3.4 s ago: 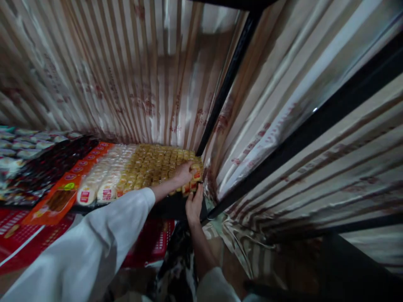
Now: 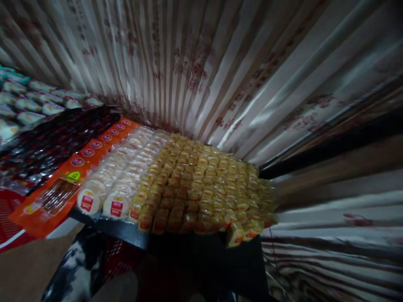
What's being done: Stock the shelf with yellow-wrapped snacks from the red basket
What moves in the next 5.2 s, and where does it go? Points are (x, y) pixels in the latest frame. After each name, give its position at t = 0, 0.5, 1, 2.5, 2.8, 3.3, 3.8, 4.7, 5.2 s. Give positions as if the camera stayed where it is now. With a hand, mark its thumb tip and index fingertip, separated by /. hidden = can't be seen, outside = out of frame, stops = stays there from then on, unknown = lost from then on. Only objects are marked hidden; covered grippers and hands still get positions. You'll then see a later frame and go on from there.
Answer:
yellow-wrapped snack with red label: hidden hidden (157, 259) (249, 244) (275, 236) (282, 233) (276, 227) (266, 234) (266, 234)

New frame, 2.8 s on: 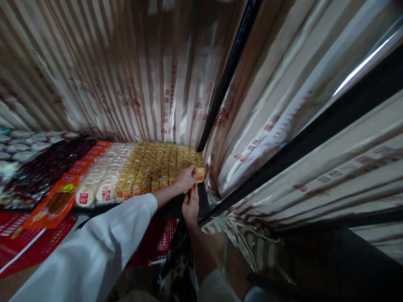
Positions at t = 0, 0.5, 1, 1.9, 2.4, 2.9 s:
left hand: (196, 175)/(198, 168) (203, 176)/(206, 172) (202, 175)/(206, 172) (155, 245)/(164, 245) (155, 245)/(165, 244) (161, 243)/(169, 244)
right hand: (187, 195)/(191, 185) (191, 196)/(193, 187) (195, 191)/(201, 182) (192, 198)/(194, 188) (184, 192)/(187, 185) (186, 191)/(189, 187)

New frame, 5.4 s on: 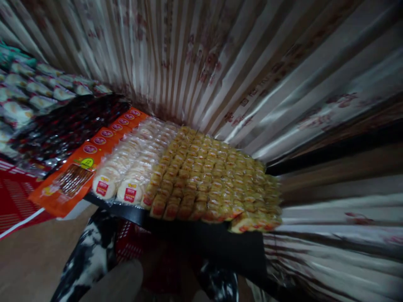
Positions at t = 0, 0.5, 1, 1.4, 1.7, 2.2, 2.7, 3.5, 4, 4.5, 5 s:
yellow-wrapped snack with red label: hidden hidden (167, 276) outside outside (195, 291) (223, 293) (235, 234) (236, 225) stops

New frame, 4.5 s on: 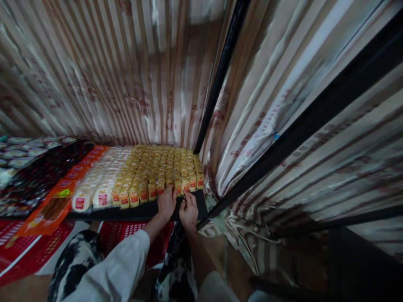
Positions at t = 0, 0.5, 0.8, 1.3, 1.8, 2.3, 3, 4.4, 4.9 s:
left hand: (174, 191)/(174, 188) (175, 191)/(175, 189) (174, 193)/(176, 190) (174, 203)/(181, 194) (141, 203)/(145, 192) (138, 219)/(146, 206) (178, 203)/(179, 193) (157, 212)/(164, 196) (156, 222)/(164, 209)
right hand: (185, 202)/(183, 190) (185, 202)/(185, 190) (185, 202)/(184, 191) (186, 201)/(184, 191) (179, 198)/(182, 190) (174, 204)/(171, 193) (178, 204)/(176, 192) (182, 199)/(183, 190) (183, 198)/(183, 189)

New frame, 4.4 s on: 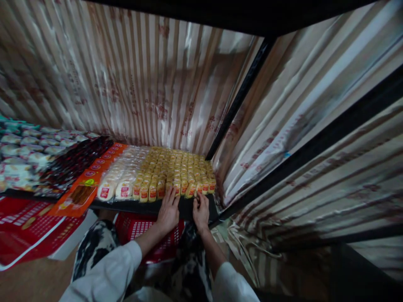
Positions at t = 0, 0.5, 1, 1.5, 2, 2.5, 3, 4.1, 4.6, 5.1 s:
left hand: (174, 209)/(181, 196) (172, 218)/(180, 208) (163, 228)/(172, 217) (153, 230)/(161, 219) (137, 211)/(143, 199) (111, 189)/(107, 179) (106, 184)/(99, 178) (109, 183)/(105, 176) stops
right hand: (196, 200)/(196, 192) (196, 200)/(196, 191) (197, 201)/(196, 191) (181, 208)/(179, 200) (154, 204)/(151, 196) (144, 190)/(143, 184) (121, 169)/(120, 165) (109, 165)/(111, 166) unknown

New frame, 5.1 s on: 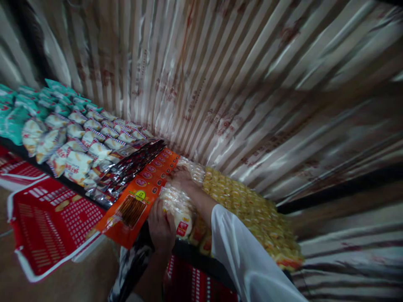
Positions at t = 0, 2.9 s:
left hand: (167, 212)/(162, 199) (183, 154)/(191, 160)
right hand: (166, 174)/(167, 173) (168, 217)/(171, 197)

